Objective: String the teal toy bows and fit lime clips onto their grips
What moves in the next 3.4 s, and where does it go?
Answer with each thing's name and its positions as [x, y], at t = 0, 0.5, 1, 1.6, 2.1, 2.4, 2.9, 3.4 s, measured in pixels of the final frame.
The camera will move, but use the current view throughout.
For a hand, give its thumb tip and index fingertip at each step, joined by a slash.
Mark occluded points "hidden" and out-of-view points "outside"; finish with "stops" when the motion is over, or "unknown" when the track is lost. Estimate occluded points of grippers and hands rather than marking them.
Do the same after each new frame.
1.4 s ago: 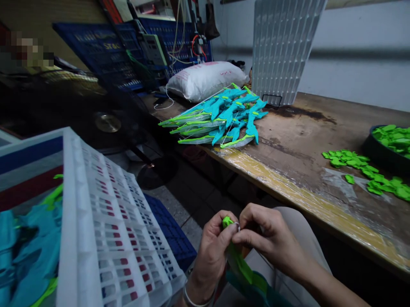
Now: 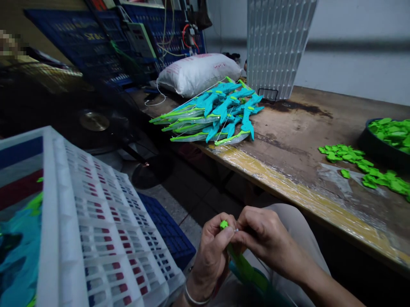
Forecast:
white bowstring: hidden [254, 260] [251, 256] [248, 252] [245, 251] [235, 234] [237, 240] [235, 234]
right hand: [231, 232]/[246, 240] [230, 234]/[243, 242] [241, 234]/[239, 248] [234, 224]/[242, 227] [238, 227]/[240, 235] [239, 227]/[239, 234] [241, 227]/[237, 234] [242, 233]/[234, 235]

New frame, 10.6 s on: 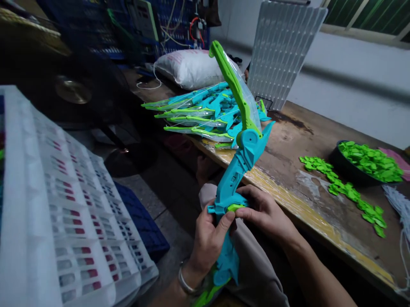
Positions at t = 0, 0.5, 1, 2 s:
teal toy bow with lime tips: [225, 205] [244, 204] [238, 210] [220, 225]
right hand: [236, 211]/[237, 194] [262, 209]/[262, 197] [326, 185]/[330, 189] [236, 229]/[225, 232]

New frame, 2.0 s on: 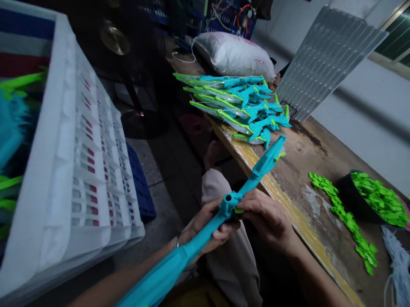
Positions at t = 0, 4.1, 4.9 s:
teal toy bow with lime tips: [227, 206] [247, 188] [255, 226]
lime plastic clip: [239, 211] [254, 189] [252, 205]
left hand: [231, 198]/[235, 211] [252, 185]/[259, 201] [258, 207]/[255, 240]
right hand: [245, 214]/[236, 212] [367, 222]/[350, 219] [259, 232]/[255, 218]

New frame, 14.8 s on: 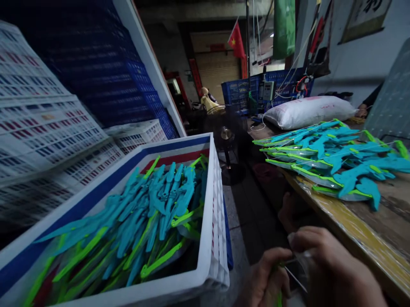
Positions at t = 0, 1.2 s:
teal toy bow with lime tips: [279, 294] outside
white bowstring: [295, 278] [269, 260]
right hand: [299, 247]/[296, 264] [270, 260]/[279, 267]

